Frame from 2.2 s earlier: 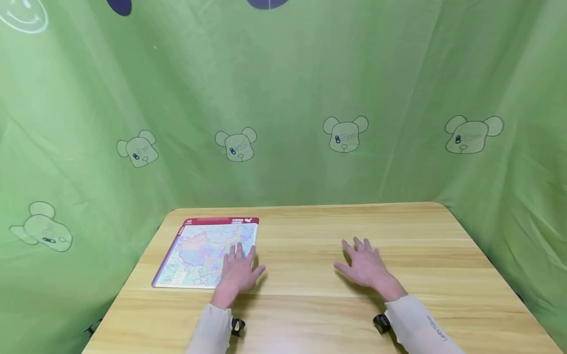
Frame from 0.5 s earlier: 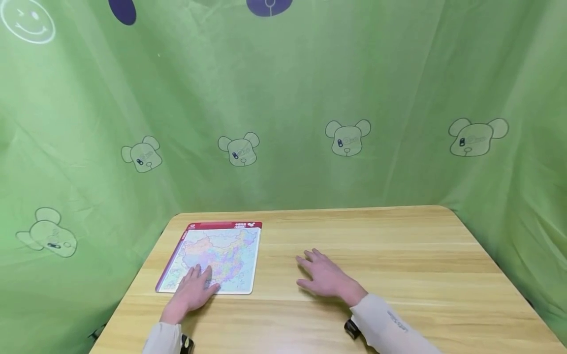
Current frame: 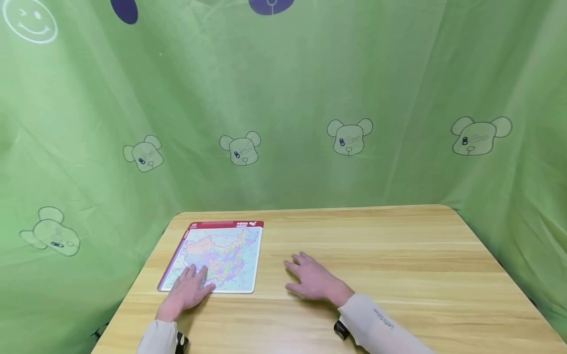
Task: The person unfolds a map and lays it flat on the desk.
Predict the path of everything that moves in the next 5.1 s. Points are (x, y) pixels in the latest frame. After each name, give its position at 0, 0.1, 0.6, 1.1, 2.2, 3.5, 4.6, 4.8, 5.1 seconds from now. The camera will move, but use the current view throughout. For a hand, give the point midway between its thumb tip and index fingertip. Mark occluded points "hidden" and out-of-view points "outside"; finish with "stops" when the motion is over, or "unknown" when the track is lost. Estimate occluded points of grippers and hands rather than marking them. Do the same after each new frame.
colorful map with red border: (214, 256) (214, 256) (214, 256) (214, 256) (214, 256) (217, 257) (229, 257) (231, 258) (235, 258)

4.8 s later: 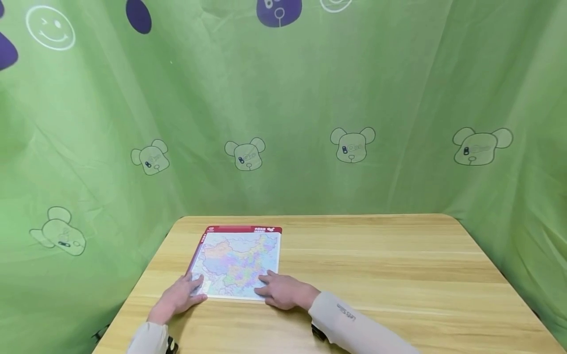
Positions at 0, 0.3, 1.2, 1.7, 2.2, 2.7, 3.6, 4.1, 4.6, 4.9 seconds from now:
colorful map with red border: (233, 262) (236, 262) (246, 263) (252, 263) (259, 264) (264, 264) (269, 264) (272, 264) (276, 264) (277, 264)

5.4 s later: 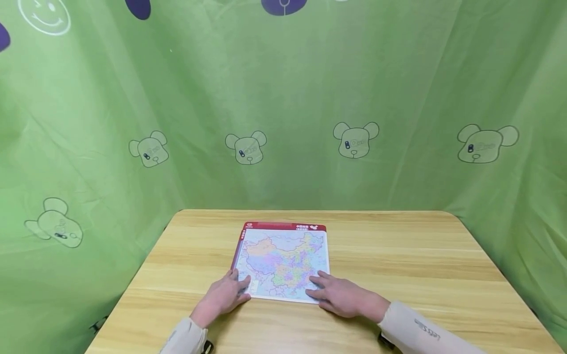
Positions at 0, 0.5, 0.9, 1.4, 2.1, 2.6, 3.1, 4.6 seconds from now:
colorful map with red border: (281, 261) (283, 261) (287, 261) (293, 260) (297, 258) stops
left hand: (265, 286) (267, 287) (272, 288) (278, 288) (283, 286) stops

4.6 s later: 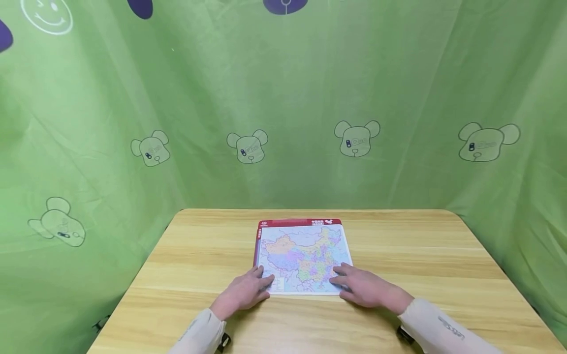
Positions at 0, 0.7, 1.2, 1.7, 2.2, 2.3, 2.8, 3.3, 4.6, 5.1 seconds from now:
left hand: (286, 284) (282, 285) (285, 289) (291, 295) (296, 301) (298, 303) (303, 307) (309, 310) unknown
right hand: (347, 285) (347, 283) (348, 280) (349, 276) (347, 273) (347, 272) (346, 267) (344, 263) (339, 256) (338, 256)

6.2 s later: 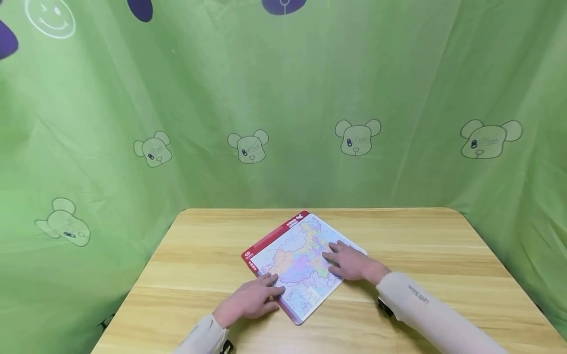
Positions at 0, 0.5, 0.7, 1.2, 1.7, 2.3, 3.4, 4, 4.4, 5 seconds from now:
left hand: (296, 296) (282, 276) (280, 272) (277, 269) (279, 273) (282, 277) (286, 280) stops
right hand: (339, 259) (335, 277) (331, 285) (327, 290) (330, 285) (332, 279) unknown

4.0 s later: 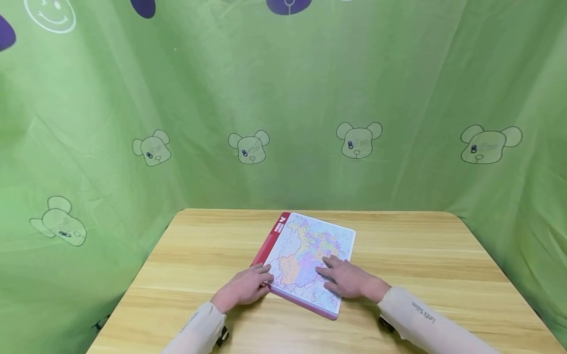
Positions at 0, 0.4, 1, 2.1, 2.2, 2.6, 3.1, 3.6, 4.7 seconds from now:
left hand: (286, 282) (286, 282) (287, 283) (293, 291) (293, 291) (294, 291) (294, 287) (290, 284) unknown

